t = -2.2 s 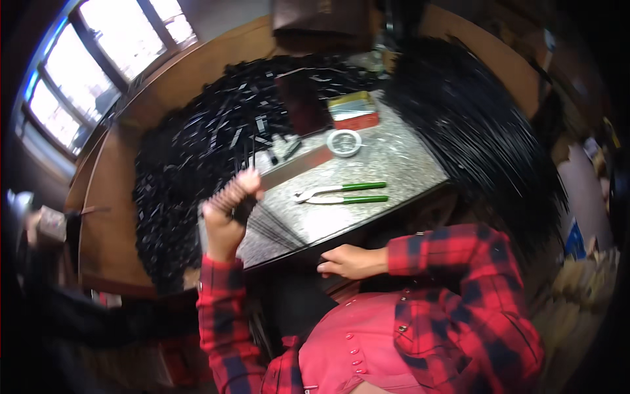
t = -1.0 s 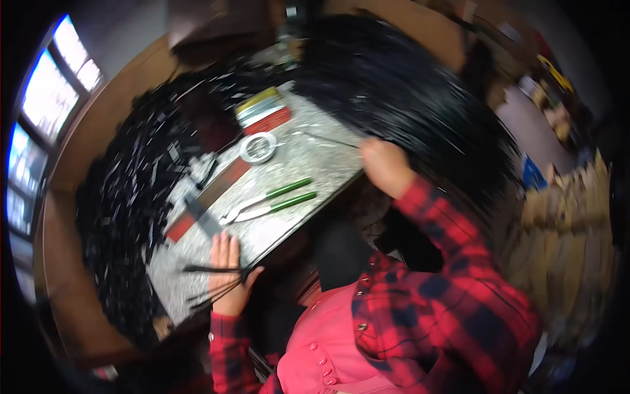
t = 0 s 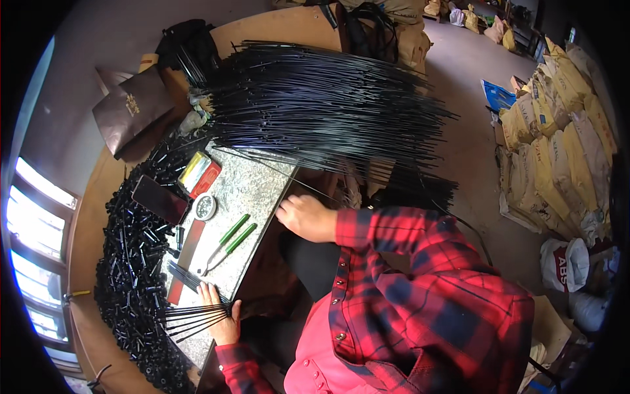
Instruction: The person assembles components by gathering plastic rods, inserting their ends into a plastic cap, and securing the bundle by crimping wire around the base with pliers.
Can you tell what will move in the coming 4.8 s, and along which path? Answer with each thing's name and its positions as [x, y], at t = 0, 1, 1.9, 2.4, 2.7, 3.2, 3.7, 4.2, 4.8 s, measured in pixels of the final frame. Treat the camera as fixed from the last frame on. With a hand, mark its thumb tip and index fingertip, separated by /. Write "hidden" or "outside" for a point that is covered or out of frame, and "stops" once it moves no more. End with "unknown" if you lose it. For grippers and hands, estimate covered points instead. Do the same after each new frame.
bundle of black hinged rods: [207, 298] [202, 294] [204, 309] [203, 291] [205, 288] [208, 287] [207, 283] [212, 284] [211, 278]
left hand: [236, 303]/[210, 285] [236, 300]/[209, 283] [237, 312]/[209, 297] [245, 301]/[214, 286] [251, 303]/[218, 285] [256, 302]/[210, 282] [254, 300]/[210, 283] [254, 299]/[212, 280] [253, 292]/[206, 274]
right hand: [288, 221]/[288, 217] [420, 151]/[411, 143] [387, 180]/[379, 169] [382, 181]/[375, 186] [345, 237]/[350, 238] [177, 216]/[184, 213] [207, 165]/[205, 167] [205, 153]/[205, 154] [199, 158]/[195, 162]

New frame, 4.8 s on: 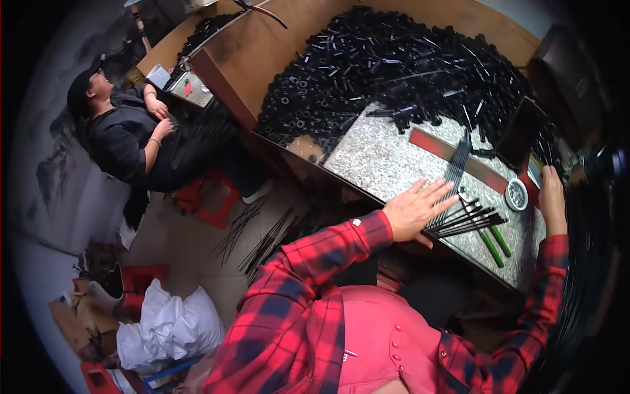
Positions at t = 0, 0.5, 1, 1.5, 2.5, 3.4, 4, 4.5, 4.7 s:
bundle of black hinged rods: [448, 197] [448, 187] [439, 187] stops
left hand: [430, 246]/[455, 195] [428, 243]/[450, 197] [421, 243]/[443, 197] [420, 243]/[447, 197] [417, 243]/[444, 194] [419, 243]/[444, 193] stops
right hand: [548, 179]/[545, 173] [491, 163]/[478, 145] [480, 161]/[472, 145] [477, 157]/[469, 143] [485, 154]/[483, 149] [480, 160]/[479, 159] [476, 159]/[472, 153] stops

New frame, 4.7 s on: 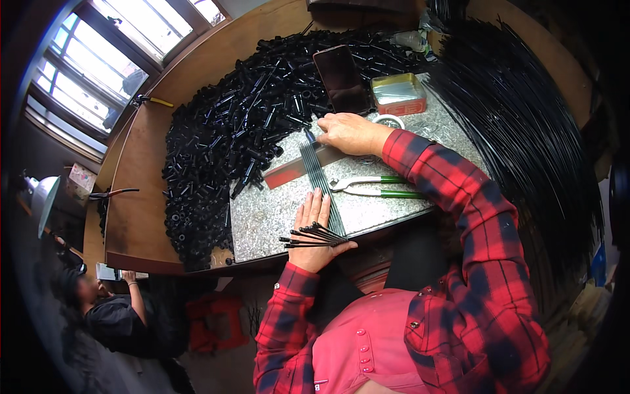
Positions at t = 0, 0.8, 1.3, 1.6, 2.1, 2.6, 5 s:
right hand: [328, 143]/[324, 140] [327, 142]/[320, 140] [327, 145]/[319, 142] [328, 141]/[319, 139] [324, 141]/[307, 141] [414, 82]/[413, 83] [339, 137]/[335, 137]

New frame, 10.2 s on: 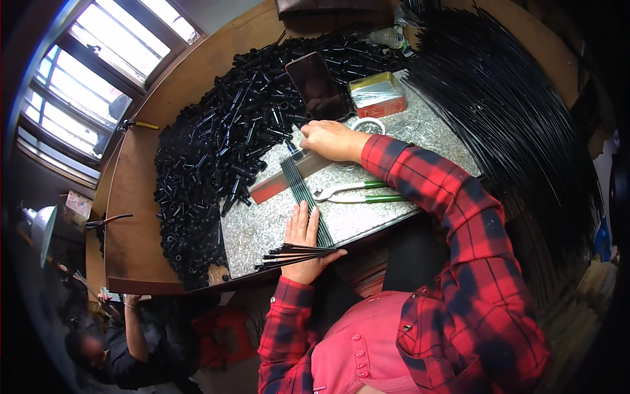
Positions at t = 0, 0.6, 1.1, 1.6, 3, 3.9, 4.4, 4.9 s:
short thin metal wire: hidden hidden hidden hidden hidden [309, 233] [326, 232] [334, 243]
right hand: [311, 148]/[312, 148] [309, 148]/[308, 148] [308, 147]/[309, 147] [308, 148]/[289, 147] [361, 155]/[339, 144] [351, 227]/[318, 228] [371, 219]/[345, 219] [378, 231]/[348, 235]

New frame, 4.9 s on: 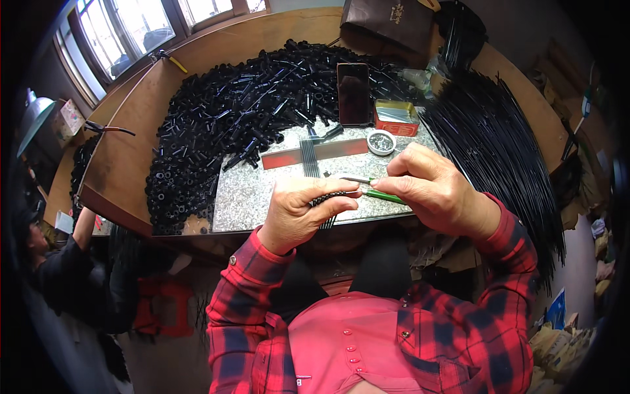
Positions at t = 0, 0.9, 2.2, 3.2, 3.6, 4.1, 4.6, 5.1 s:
bundle of black hinged rods: [317, 195] [316, 193] [290, 221] [325, 220] [314, 222] [325, 250] [331, 249] [326, 253]
left hand: [350, 200]/[353, 184] [346, 237]/[341, 200] [264, 206]/[277, 206] [283, 201]/[286, 198] [308, 180]/[319, 160] [299, 214]/[293, 149] [216, 162]/[218, 152] [214, 170]/[213, 166]
right hand: [399, 192]/[383, 182] [334, 208]/[321, 191] [304, 239]/[297, 234] [315, 251]/[314, 242] [311, 256]/[307, 248] [314, 233]/[308, 237] [318, 230]/[317, 235] [312, 231]/[313, 239]

